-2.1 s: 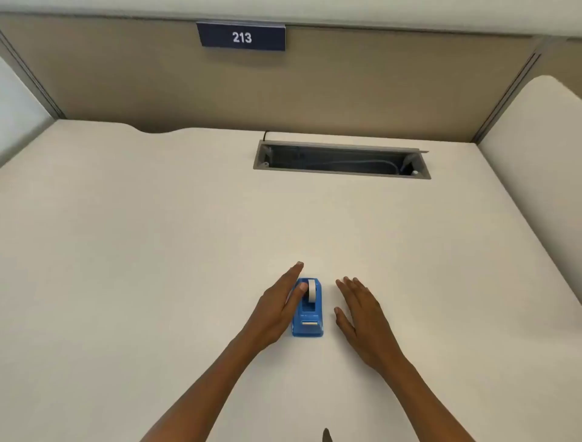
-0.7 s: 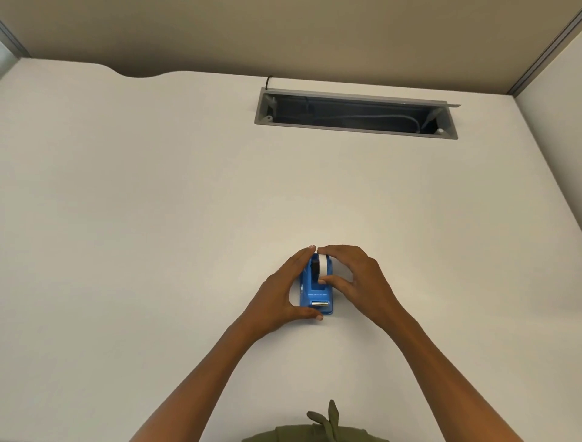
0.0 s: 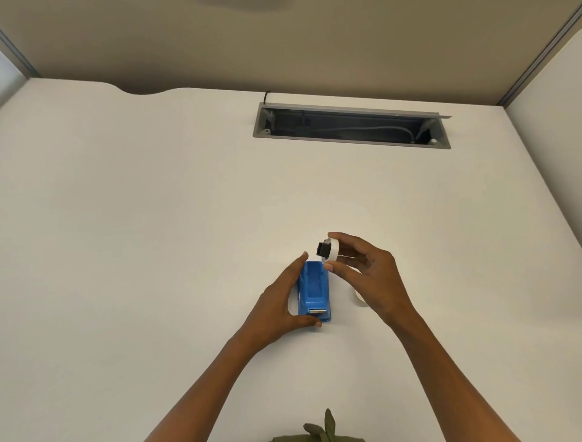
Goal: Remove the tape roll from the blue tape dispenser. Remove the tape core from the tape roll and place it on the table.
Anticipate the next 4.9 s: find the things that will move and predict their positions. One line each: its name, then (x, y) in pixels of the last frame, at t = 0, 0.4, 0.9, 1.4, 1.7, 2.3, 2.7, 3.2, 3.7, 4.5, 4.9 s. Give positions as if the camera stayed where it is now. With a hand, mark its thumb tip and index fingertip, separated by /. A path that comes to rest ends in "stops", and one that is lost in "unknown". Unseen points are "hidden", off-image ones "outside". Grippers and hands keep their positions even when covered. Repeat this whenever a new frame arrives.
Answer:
small white tape roll: (333, 250) (341, 254) (343, 262) (341, 263) (338, 264) (335, 261) (342, 260) (335, 242) (320, 227) (314, 231) (315, 231)
black plastic tape core: (324, 249) (331, 255) (333, 261) (332, 262) (330, 263) (328, 264) (326, 266) (323, 271) (314, 269) (306, 266) (306, 267)
left hand: (325, 320)/(309, 256) (331, 307)/(315, 240) (333, 271)/(331, 246) (332, 269)/(331, 250) (331, 268)/(334, 253) (322, 264)/(325, 254) (320, 269)/(323, 256) (318, 273)/(320, 261) (309, 270)/(311, 260) (300, 267)/(302, 256) (300, 267)/(302, 256)
right hand: (325, 265)/(329, 234) (333, 270)/(338, 236) (347, 268)/(338, 246) (347, 263)/(334, 250) (342, 267)/(330, 250) (334, 277)/(331, 243) (342, 276)/(343, 241) (333, 256)/(339, 229) (316, 237)/(321, 215) (315, 243)/(318, 220) (315, 244)/(318, 220)

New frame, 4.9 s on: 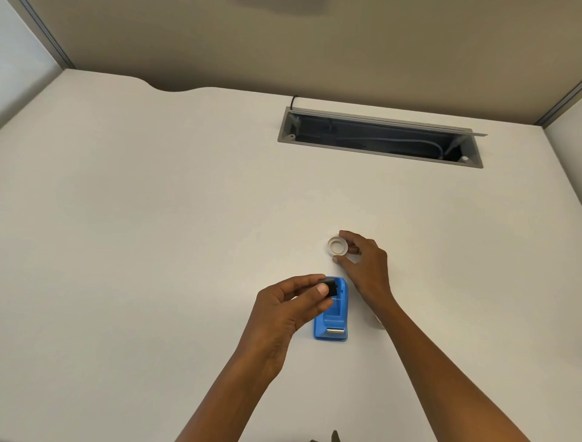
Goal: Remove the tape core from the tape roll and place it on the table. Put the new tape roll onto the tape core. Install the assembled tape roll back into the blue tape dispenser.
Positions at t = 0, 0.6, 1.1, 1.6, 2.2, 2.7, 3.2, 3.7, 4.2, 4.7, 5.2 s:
black plastic tape core: (331, 288) (336, 291) (345, 298) (348, 303) (353, 310) (354, 311) (353, 313) (347, 313) (344, 319) (333, 291) (330, 293)
full clear tape roll: (378, 319) (378, 319) (378, 319) (386, 315) (367, 311) (367, 314) (364, 315) (356, 315) (351, 320) (340, 291) (336, 292)
left hand: (325, 289)/(326, 275) (331, 292)/(332, 278) (339, 299)/(341, 283) (345, 305)/(343, 290) (351, 314)/(348, 295) (353, 318)/(350, 299) (353, 319)/(351, 297) (349, 321)/(346, 297) (340, 325)/(341, 305) (321, 307)/(321, 275) (327, 309)/(319, 277)
right hand: (335, 258)/(340, 234) (363, 267)/(372, 245) (370, 322)/(382, 286) (376, 327)/(384, 297) (370, 330)/(368, 292) (368, 334)/(367, 291) (364, 336)/(363, 292) (353, 335)/(357, 290) (344, 341)/(349, 302) (330, 304)/(339, 271) (329, 303)/(336, 273)

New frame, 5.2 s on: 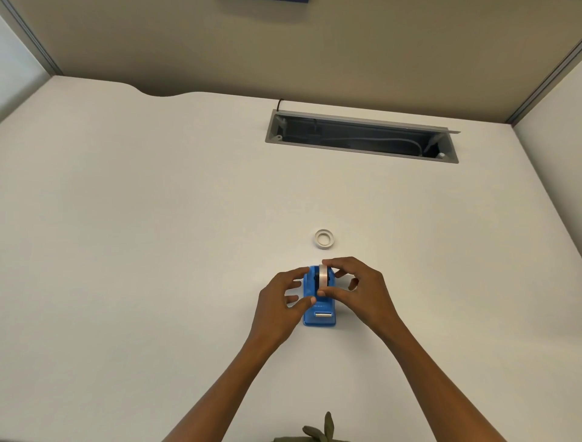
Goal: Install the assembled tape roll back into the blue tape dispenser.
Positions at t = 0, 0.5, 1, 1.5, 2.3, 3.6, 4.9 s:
left hand: (315, 294)/(306, 265) (321, 297)/(320, 261) (322, 289)/(321, 259) (321, 283)/(317, 255) (319, 285)/(320, 263) stops
right hand: (317, 288)/(323, 261) (316, 286)/(326, 260) (332, 286)/(327, 271) (333, 291)/(320, 268) (335, 286)/(325, 261) (321, 282)/(323, 267) (320, 288)/(322, 265)

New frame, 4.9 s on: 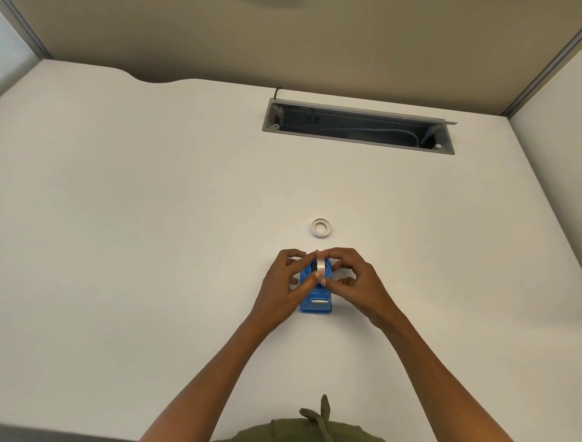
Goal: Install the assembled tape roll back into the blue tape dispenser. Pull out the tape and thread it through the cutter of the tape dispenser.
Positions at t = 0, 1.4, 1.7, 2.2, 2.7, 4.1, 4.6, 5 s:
right hand: (316, 275)/(319, 253) (329, 255)/(324, 250) (322, 273)/(322, 258) (323, 270)/(323, 267) (332, 255)/(327, 257) (327, 270)/(324, 272) (328, 261)/(327, 262) (323, 277)/(323, 262)

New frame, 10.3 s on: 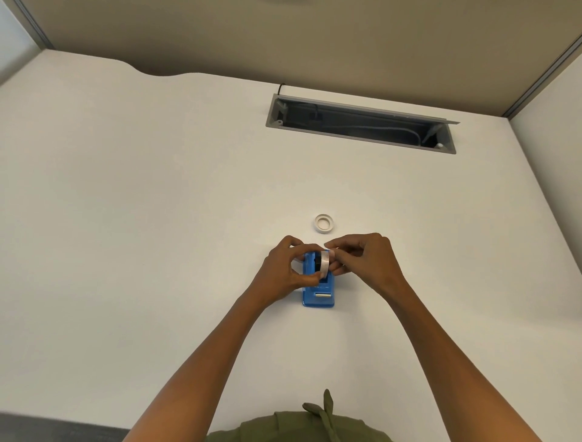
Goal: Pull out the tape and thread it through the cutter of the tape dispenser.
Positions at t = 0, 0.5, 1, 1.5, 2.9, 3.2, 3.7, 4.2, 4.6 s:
right hand: (334, 253)/(328, 249) (326, 258)/(322, 258) (323, 258)/(327, 259) (328, 260)/(325, 248) (327, 266)/(326, 257) (330, 257)/(328, 257) (329, 263)/(327, 258) (320, 272)/(329, 258) (325, 255)/(327, 256)

